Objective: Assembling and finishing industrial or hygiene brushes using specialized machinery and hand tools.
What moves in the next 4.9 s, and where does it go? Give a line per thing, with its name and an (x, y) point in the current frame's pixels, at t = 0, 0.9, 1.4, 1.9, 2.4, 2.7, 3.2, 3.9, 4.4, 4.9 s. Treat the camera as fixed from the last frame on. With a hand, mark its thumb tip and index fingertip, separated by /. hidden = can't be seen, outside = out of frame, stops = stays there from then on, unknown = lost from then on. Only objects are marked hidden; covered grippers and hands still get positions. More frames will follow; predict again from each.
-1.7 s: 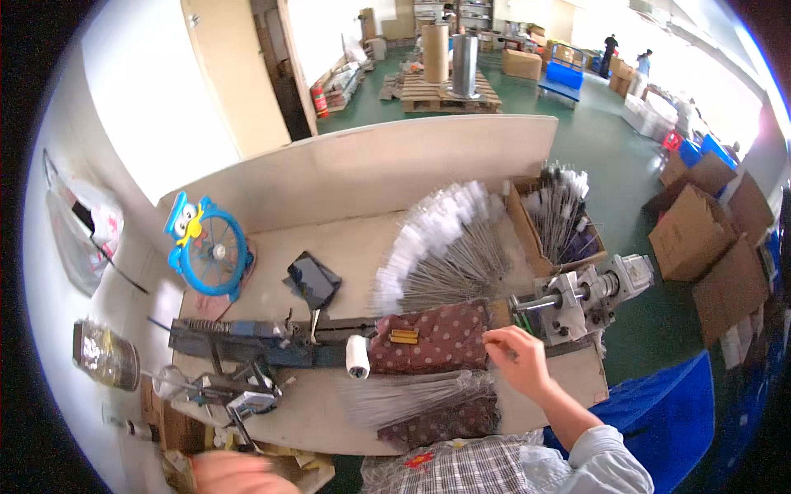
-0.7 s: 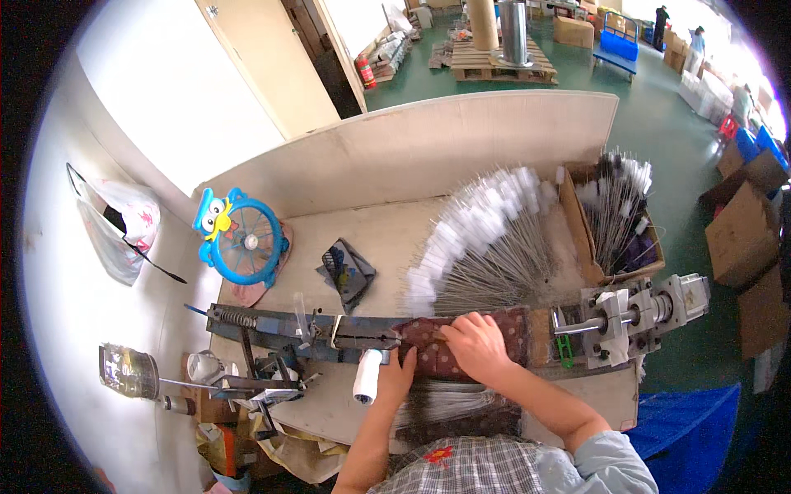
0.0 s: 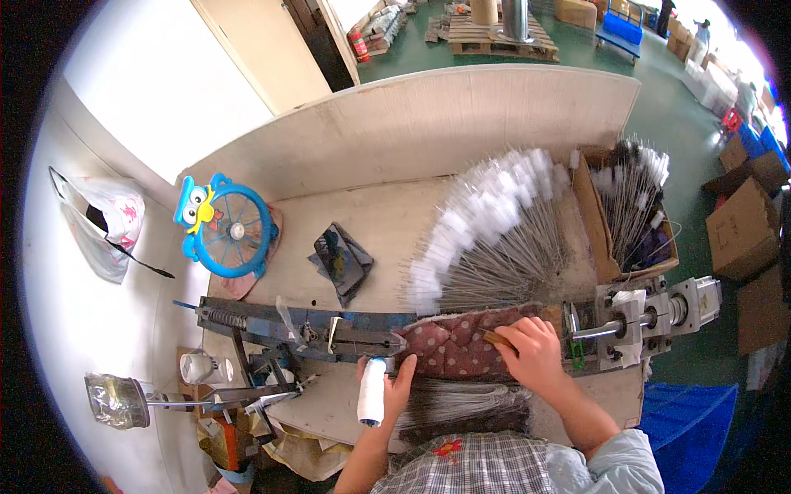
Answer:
small yellow wooden block: (497, 338) (506, 337) (506, 337) (506, 337) (506, 337) (506, 337) (506, 337) (501, 333) (525, 325) (525, 325)
left hand: (413, 361)/(399, 352) (390, 390)/(383, 374) (411, 388)/(420, 371) (419, 370)/(415, 344) (394, 372)/(404, 359) (409, 362)/(415, 362) (429, 383)/(430, 367) (466, 367)/(466, 353) (439, 363)/(435, 344) (517, 376)/(527, 366)
right hand: (500, 345)/(502, 331) (494, 387)/(498, 383) (500, 388)/(502, 372) (538, 369)/(522, 348) (544, 378)/(538, 362) (522, 360)/(515, 363) (474, 398)/(464, 376) (510, 343)/(510, 322) (488, 387)/(488, 373) (594, 316)/(581, 307)

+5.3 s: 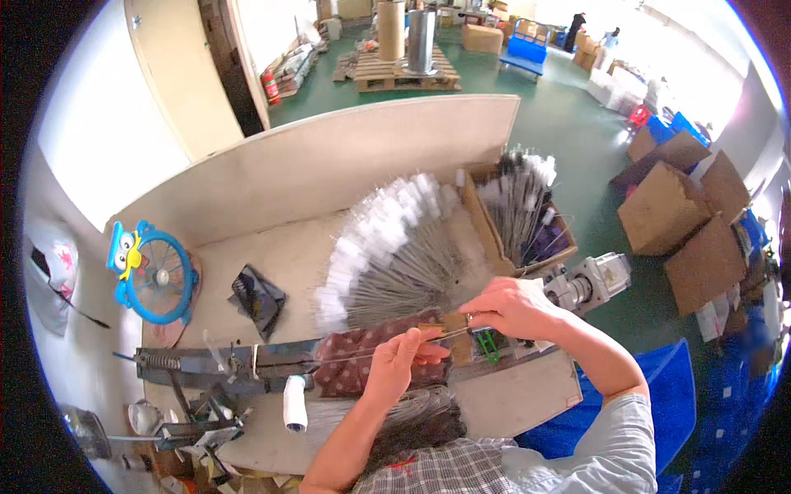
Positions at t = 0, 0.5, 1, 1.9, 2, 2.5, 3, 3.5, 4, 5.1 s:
small yellow wooden block: (431, 330) (431, 330) (431, 330) (431, 330) (431, 331) (430, 343) (400, 390) (405, 336) (352, 342) hidden
white wrapped lever handle: (295, 403) (295, 403) (298, 402) (326, 388) (324, 388) (339, 388) stops
wire brush stem: (395, 346) (374, 354) (404, 343) (388, 348) stops
white bristle tuft: hidden hidden hidden hidden hidden hidden hidden (363, 358) (328, 362) (315, 365)
left hand: (421, 331)/(439, 329) (364, 381)/(373, 371) (306, 392)/(342, 394) (356, 388)/(346, 391) (357, 388)/(346, 393) (251, 424)/(262, 421) (252, 419)/(258, 422) (374, 357)/(383, 356) (342, 358)/(350, 358) (340, 364)/(344, 358)
right hand: (475, 325)/(467, 316) (376, 361)/(375, 351) (337, 358)/(335, 352) (427, 357)/(413, 345) (426, 349)/(413, 337) (441, 348)/(440, 332) (424, 383)/(412, 375) (420, 336)/(416, 323) (372, 340)/(369, 327) (356, 366)/(346, 349)

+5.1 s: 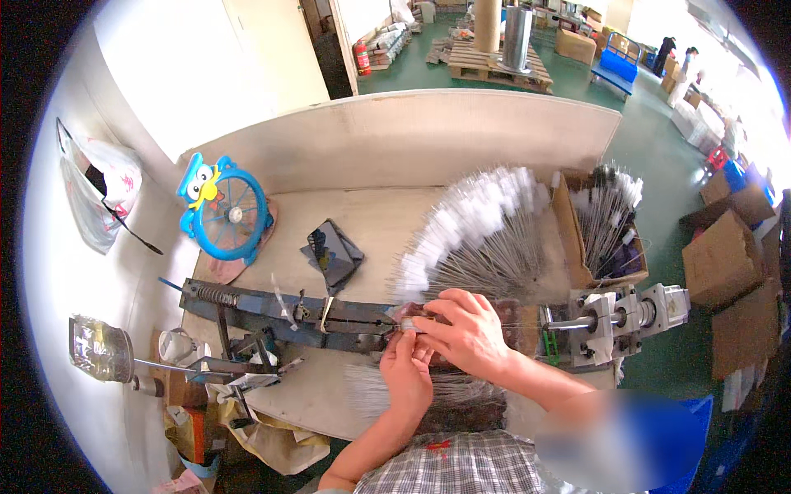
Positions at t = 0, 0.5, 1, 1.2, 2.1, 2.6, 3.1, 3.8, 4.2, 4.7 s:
small yellow wooden block: hidden (413, 321) (414, 323) (411, 323) (419, 326) (411, 341) stops
white wrapped lever handle: (402, 357) (402, 357) (402, 357) (402, 357) (402, 357) (402, 357) (402, 357) (339, 358) (407, 359) (407, 360)
wire brush stem: (467, 327) (467, 327) (467, 327) (467, 327) (467, 327) (467, 327) (467, 327) (467, 327) (472, 311) hidden
wire brush stem: hidden hidden hidden hidden hidden hidden hidden hidden (494, 284) (484, 322)
white bristle tuft: (408, 326) (404, 330) (412, 329) (406, 327) (418, 336) (436, 327) (436, 327) (436, 327) (439, 331) hidden
left hand: (408, 335)/(414, 330) (417, 332)/(419, 333) (410, 332)/(413, 332) (411, 332)/(412, 332) (373, 335)/(412, 322) (358, 369)/(358, 353) (228, 403)/(239, 397) (321, 369)/(361, 372) (517, 336)/(513, 323) (453, 285)/(456, 278)
right hand: (427, 339)/(423, 320) (436, 343)/(429, 326) (433, 338)/(429, 317) (430, 340)/(424, 321) (460, 340)/(456, 330) (473, 371)/(471, 359) (488, 376)/(487, 371) (527, 379)/(523, 370) (568, 307)/(556, 297) (512, 331)/(511, 324)

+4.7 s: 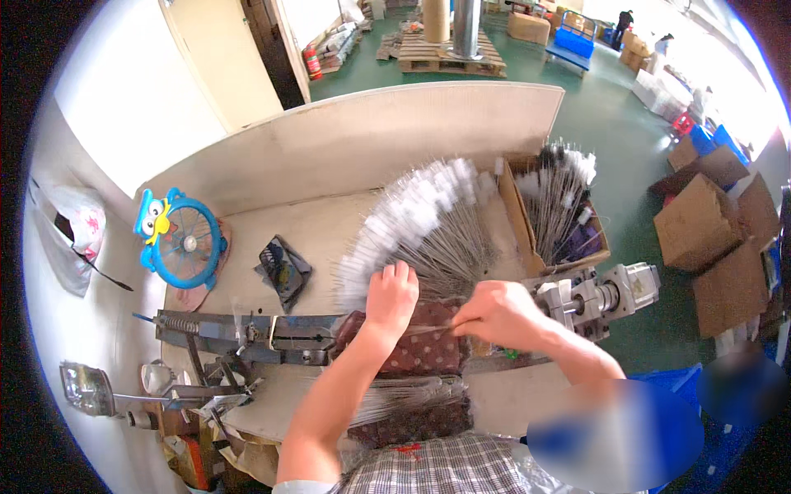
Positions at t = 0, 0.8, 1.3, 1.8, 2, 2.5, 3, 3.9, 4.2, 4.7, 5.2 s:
small yellow wooden block: (360, 350) (360, 350) (359, 354) (366, 347) (374, 345) (389, 360) (403, 329) (365, 328) (372, 334) (363, 333) (354, 332)
white wrapped lever handle: (361, 369) (364, 369) (344, 365) (356, 366) stops
left hand: (402, 288)/(405, 280) (360, 361)/(357, 372) (371, 363)/(364, 363) (253, 426)/(255, 428) (253, 419)/(250, 418) (268, 382)/(278, 383) (347, 381)/(356, 381) (361, 341)/(373, 344) (347, 336)/(375, 335) (352, 343)/(357, 336) (361, 343)/(361, 337)
right hand: (458, 332)/(458, 325) (354, 340)/(360, 336) (384, 365)/(375, 353) (373, 357)/(369, 341) (379, 356)/(377, 338) (395, 366)/(399, 351) (416, 332)/(414, 318) (375, 332)/(375, 323) (374, 339)/(376, 326) (368, 349)/(358, 334) (373, 351)/(363, 335)

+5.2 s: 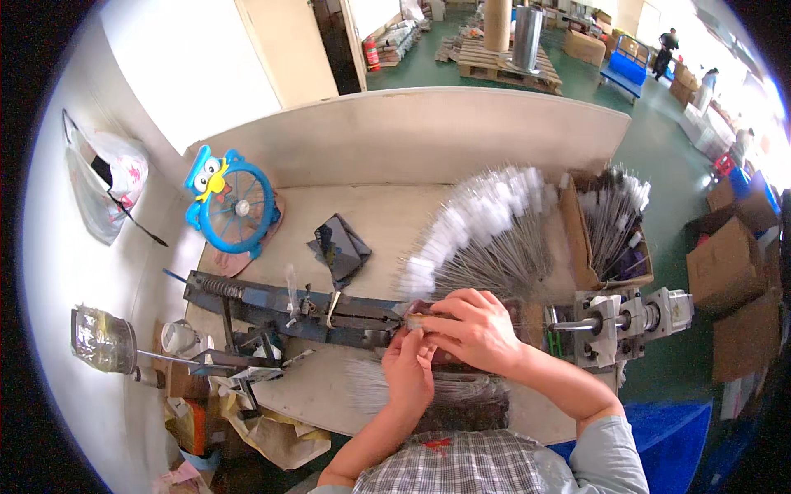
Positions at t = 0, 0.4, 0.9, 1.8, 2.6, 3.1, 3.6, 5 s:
small yellow wooden block: (417, 317) hidden hidden hidden (434, 332) stops
white bristle tuft: (414, 324) (418, 323) (427, 318) (440, 325) stops
left hand: (416, 330)/(417, 325) (414, 330)/(417, 326) (425, 332)/(424, 326) (395, 340)/(409, 323) (289, 331)/(310, 320) (292, 416)/(290, 413) (294, 415)/(281, 406) (309, 412)/(301, 391)
right hand: (433, 339)/(426, 322) (433, 337)/(428, 317) (445, 335)/(441, 318) (443, 364)/(446, 355) (452, 393)/(449, 383) (445, 409)/(441, 400) (423, 426)/(419, 418) (379, 419)/(377, 403)

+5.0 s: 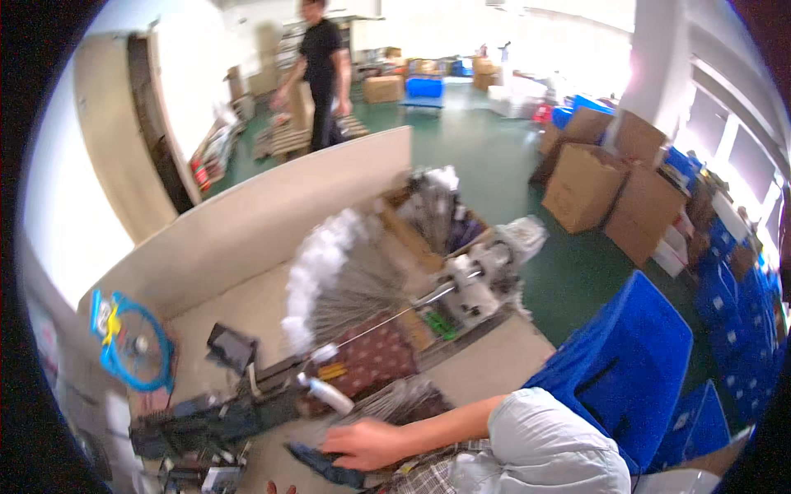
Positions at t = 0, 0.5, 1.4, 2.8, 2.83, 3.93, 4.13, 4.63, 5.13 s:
dark blue rag: (324, 464) (514, 237) (521, 226) (471, 370) (456, 385) (522, 329) (526, 321) (460, 366) (462, 366)
left hand: outside/(271, 485) (330, 448)/(314, 438) (327, 449)/(317, 445) (333, 441)/(323, 437) (336, 438)/(326, 435) (413, 405)/(413, 398) (432, 383)/(433, 372) (418, 374)/(418, 362) (437, 347)/(420, 323)
right hand: (341, 465)/(329, 452) (517, 238)/(518, 227) (528, 221)/(529, 215) (488, 366)/(492, 367) (468, 393)/(470, 393) (519, 334)/(524, 333) (528, 319)/(533, 319) (461, 368)/(464, 364) (460, 370)/(464, 366)

